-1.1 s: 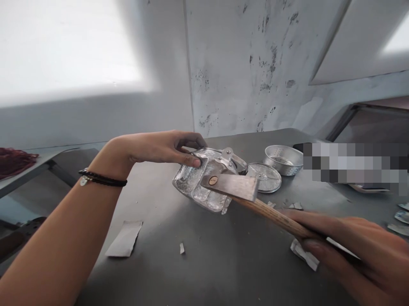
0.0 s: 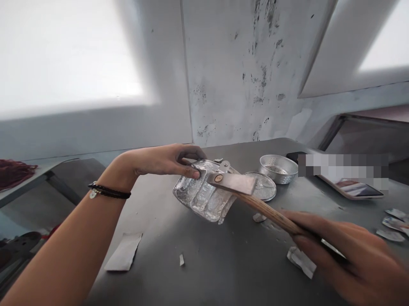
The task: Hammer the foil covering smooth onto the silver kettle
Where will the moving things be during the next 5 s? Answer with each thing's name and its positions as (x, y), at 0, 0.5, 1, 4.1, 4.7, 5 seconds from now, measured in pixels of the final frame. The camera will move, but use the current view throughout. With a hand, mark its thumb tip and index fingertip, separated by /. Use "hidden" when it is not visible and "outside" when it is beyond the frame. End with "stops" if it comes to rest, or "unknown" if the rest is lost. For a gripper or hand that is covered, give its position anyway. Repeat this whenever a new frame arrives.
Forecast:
wooden-handled hammer: (261, 207) (277, 192) (268, 205) hidden (251, 213) (246, 216)
left hand: (204, 177)/(208, 168) (198, 176)/(201, 167) (195, 176)/(198, 167) (193, 167)/(200, 150) (188, 173)/(197, 158) (209, 179)/(208, 156)
right hand: (289, 233)/(273, 221) (298, 222)/(286, 219) (295, 229)/(286, 225) unknown

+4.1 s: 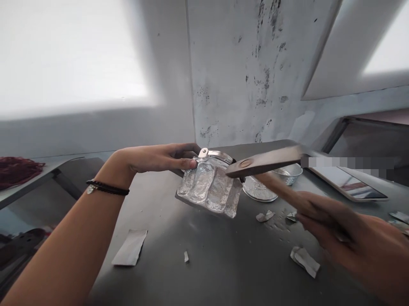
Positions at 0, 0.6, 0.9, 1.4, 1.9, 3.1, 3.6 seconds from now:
foil-covered silver kettle: (209, 184) (203, 189) (203, 188) (204, 191) (202, 193) (201, 188) (201, 187)
wooden-handled hammer: hidden (254, 212) (249, 215) (260, 207) (252, 216) (258, 204) (257, 204)
left hand: (198, 166)/(203, 151) (194, 172)/(201, 158) (214, 178)/(211, 156) (229, 172)/(221, 172) (227, 174)/(220, 174) (204, 169)/(208, 166) (201, 169)/(206, 164)

